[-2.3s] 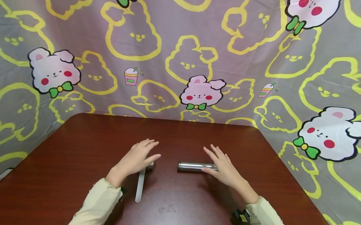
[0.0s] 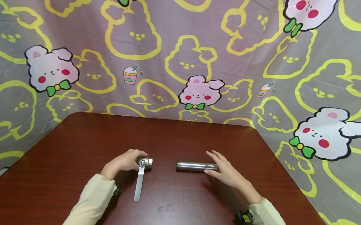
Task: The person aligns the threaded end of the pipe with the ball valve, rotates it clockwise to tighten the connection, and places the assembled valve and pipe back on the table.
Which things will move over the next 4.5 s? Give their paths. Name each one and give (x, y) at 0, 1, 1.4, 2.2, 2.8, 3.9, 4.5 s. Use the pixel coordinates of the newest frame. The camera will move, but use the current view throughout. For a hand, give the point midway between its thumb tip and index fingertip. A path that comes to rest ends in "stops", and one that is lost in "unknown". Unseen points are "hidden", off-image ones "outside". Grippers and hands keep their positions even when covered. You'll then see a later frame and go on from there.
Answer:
steel ball valve with lever handle: (143, 165) (143, 160) (144, 158) (148, 155) stops
left hand: (143, 164) (143, 159) (143, 157) (147, 155) stops

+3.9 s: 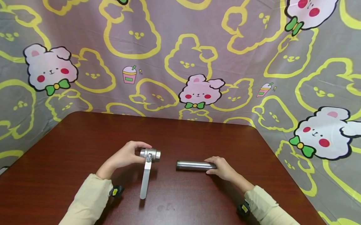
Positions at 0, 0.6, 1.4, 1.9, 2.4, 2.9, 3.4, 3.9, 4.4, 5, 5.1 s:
threaded steel pipe: (196, 166) (196, 165) (201, 156) (199, 156) (196, 157) (192, 156) (190, 155) (190, 156) (189, 152) stops
right hand: (205, 167) (206, 165) (211, 159) (210, 159) (207, 159) (203, 158) (202, 157) (201, 156) (200, 151) (201, 155) (201, 154)

